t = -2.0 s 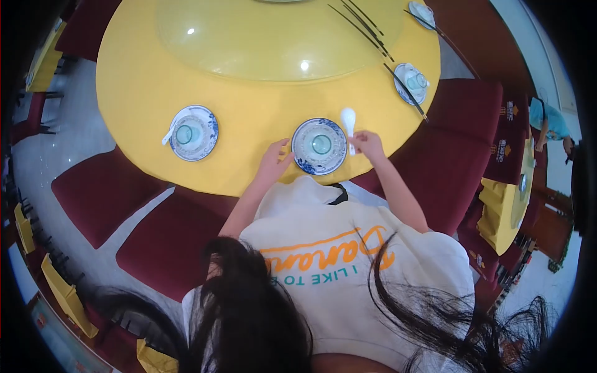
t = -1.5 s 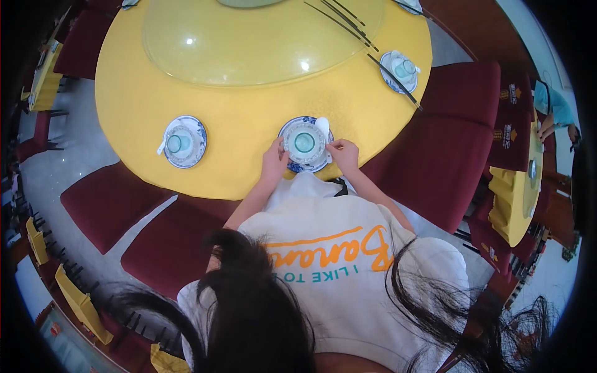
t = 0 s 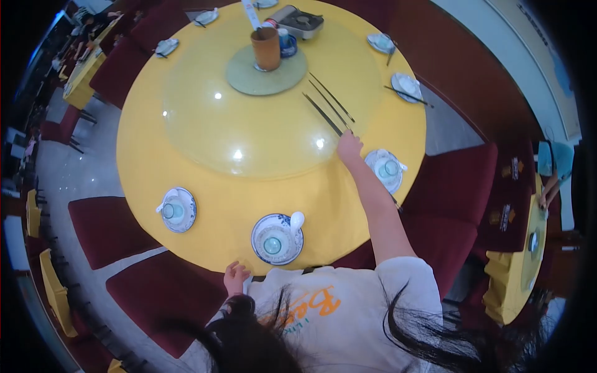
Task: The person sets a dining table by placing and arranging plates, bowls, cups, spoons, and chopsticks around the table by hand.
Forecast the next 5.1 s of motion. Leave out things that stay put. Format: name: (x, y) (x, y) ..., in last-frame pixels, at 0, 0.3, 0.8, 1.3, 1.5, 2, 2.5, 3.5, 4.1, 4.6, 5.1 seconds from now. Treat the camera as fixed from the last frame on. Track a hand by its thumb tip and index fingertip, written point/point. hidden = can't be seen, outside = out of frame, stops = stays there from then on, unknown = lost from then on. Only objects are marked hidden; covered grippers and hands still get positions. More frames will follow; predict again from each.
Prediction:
pair of black chopsticks: (324, 114) (329, 99) (324, 96) (298, 125) (282, 130) (221, 195) (192, 216) stops
pair of black chopsticks: (331, 100) (332, 94) (329, 96) (320, 112) (304, 129) (232, 189) (219, 216) (229, 222) (244, 236) (259, 236) (257, 234)
left hand: (240, 267)/(237, 262) (240, 273)/(238, 269) (240, 281)/(239, 276) (240, 275)/(238, 272) (236, 264)/(233, 259) (239, 225)/(251, 222) (195, 234)/(200, 236) (190, 233)/(192, 237) stops
right hand: (343, 141)/(347, 137) (346, 121)/(356, 115) (341, 117)/(349, 118) (323, 136)/(330, 136) (305, 152)/(312, 155) (251, 228)/(256, 231) (230, 254)/(234, 257) (234, 259)/(237, 261) (254, 268)/(257, 271) (264, 265)/(265, 270) (263, 262)/(265, 267)

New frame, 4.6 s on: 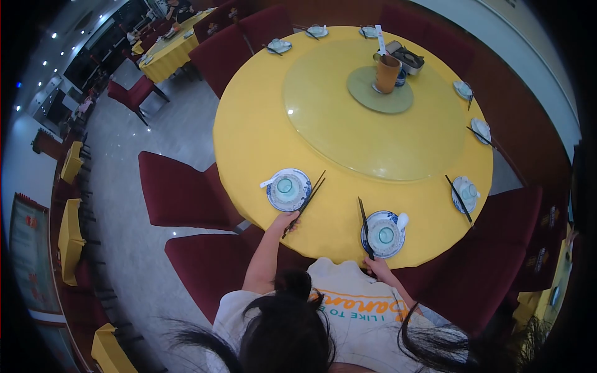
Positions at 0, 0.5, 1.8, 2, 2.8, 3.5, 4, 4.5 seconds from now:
pair of black chopsticks: (366, 229) (367, 226) (363, 231) (363, 232) (369, 231) (375, 234) (378, 232) (378, 230)
left hand: (298, 211)/(298, 218) (298, 212)/(299, 216) (285, 213)/(282, 217) (270, 217)/(265, 216) (362, 232)/(364, 231) (366, 228)/(366, 222) (366, 234)/(360, 224) (375, 239)/(363, 230)
right hand: (365, 257)/(364, 263) (368, 253)/(366, 259) (371, 255)/(370, 263) (370, 256)/(369, 264) (370, 258)/(367, 266) (375, 259)/(371, 264) (402, 214)/(410, 214) (396, 218)/(399, 215)

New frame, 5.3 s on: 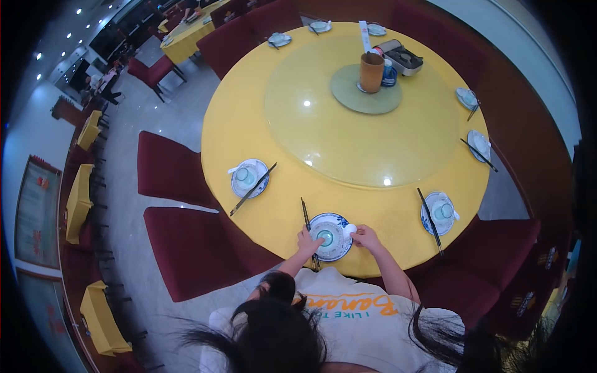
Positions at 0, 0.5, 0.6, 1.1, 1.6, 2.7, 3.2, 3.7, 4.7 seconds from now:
white ceramic spoon: (349, 231) (392, 176) (391, 171) (384, 168) stops
small green glass cup: (325, 239) (324, 238) (323, 236) (323, 241) (320, 244) (329, 151) (321, 147) stops
small white bowl: (327, 238) (327, 238) (327, 238) (327, 238) (327, 238) (323, 237) (342, 208) (353, 161) (354, 160)
blue and white plate: (329, 237) (329, 237) (329, 237) (329, 237) (329, 237) (329, 237) (329, 237) (329, 237) (349, 237)
left hand: (325, 240)/(303, 225) (324, 235)/(304, 221) (324, 235)/(304, 221) (318, 239)/(306, 218) (316, 241)/(313, 221) (326, 148)/(323, 147) (316, 146)/(312, 147) (297, 227)/(288, 227) (313, 223)/(303, 227)
right hand: (351, 233)/(354, 229) (395, 166)/(397, 166) (396, 161)/(396, 163) (394, 160)/(392, 164) (381, 200)/(383, 197) (330, 250)/(337, 242) (354, 214)/(354, 212) (359, 170)/(358, 171) (367, 245)/(370, 241)

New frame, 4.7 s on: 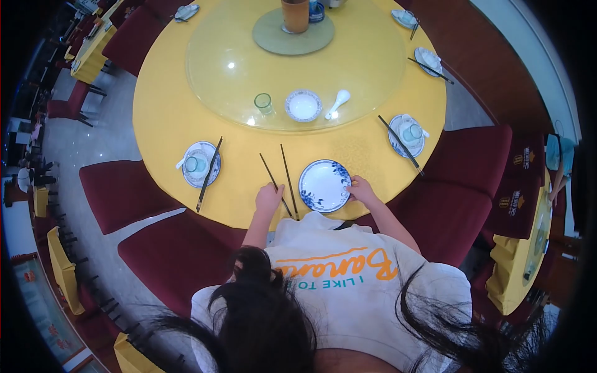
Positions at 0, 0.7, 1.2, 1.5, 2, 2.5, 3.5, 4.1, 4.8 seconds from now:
blue and white plate: (325, 186) (333, 183) (333, 183) (333, 183) (334, 183) (334, 184) (334, 183) (369, 99) (370, 80)
pair of black chopsticks: (283, 184) (290, 181) (288, 177) (276, 148) (241, 116) (251, 98) (250, 105) stops
left hand: (283, 185)/(274, 193) (295, 187)/(286, 187) (289, 183)/(282, 183) (280, 150)/(271, 154) (243, 116)/(237, 118) (252, 105)/(249, 105) (277, 200)/(270, 188) (272, 214)/(270, 203) (244, 254)/(242, 249)
right hand: (345, 188)/(347, 182) (353, 184)/(354, 182) (354, 184)/(354, 182) (354, 184)/(354, 181) (354, 185)/(354, 182) (354, 187)/(354, 184) (352, 186)/(354, 183) (385, 111)/(387, 110) (377, 96)/(379, 95)

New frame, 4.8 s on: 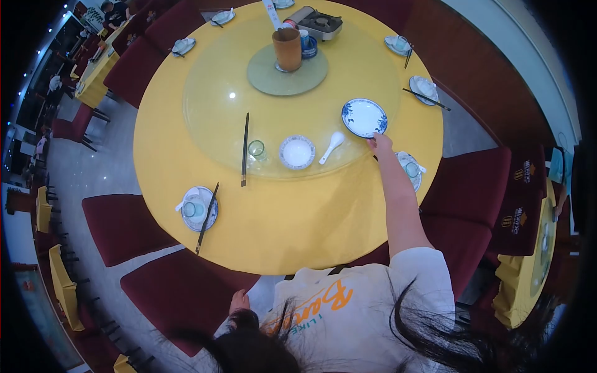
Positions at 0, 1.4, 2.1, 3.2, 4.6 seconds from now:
pair of black chopsticks: hidden (394, 182) (342, 192) (238, 142) (245, 140)
left hand: (243, 294)/(241, 288) (255, 259)/(252, 253) (295, 251)/(293, 242) (235, 163)/(233, 164) (232, 161)/(233, 154)
right hand: (372, 134)/(374, 133) (408, 210)/(413, 204) (348, 225)/(348, 225) (351, 240)/(352, 235) (351, 251)/(351, 247)

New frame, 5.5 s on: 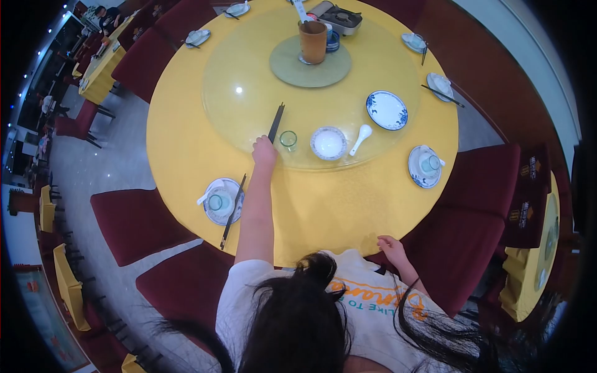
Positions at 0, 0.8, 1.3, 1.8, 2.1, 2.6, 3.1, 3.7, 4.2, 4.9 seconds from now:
small green glass cup: (216, 202) (216, 202) (216, 202) (216, 202) (216, 202) (216, 202) (216, 202) (216, 202) (215, 204) (272, 145)
pair of black chopsticks: (275, 128) (264, 134) (335, 197) (328, 218) (305, 186) (257, 123) (257, 114) (257, 129) stops
pair of black chopsticks: (273, 127) (256, 133) (335, 197) (328, 218) (304, 186) (255, 122) (254, 113) (249, 128) stops
left hand: (271, 149)/(265, 141) (271, 156)/(263, 156) (334, 214)/(328, 207) (327, 223)/(327, 213) (302, 207)/(297, 208) (252, 142)/(245, 143) (253, 133)/(244, 132) (223, 159)/(210, 155) (224, 208)/(203, 206) (279, 152)/(264, 140)
right hand: (380, 242)/(379, 239) (380, 239)/(381, 233) (316, 200)/(318, 207) (318, 222)/(325, 221) (338, 208)/(337, 200) (403, 224)/(401, 223) (404, 228)/(405, 224) (395, 212)/(394, 207) (373, 206)/(371, 200) (398, 218)/(397, 212)

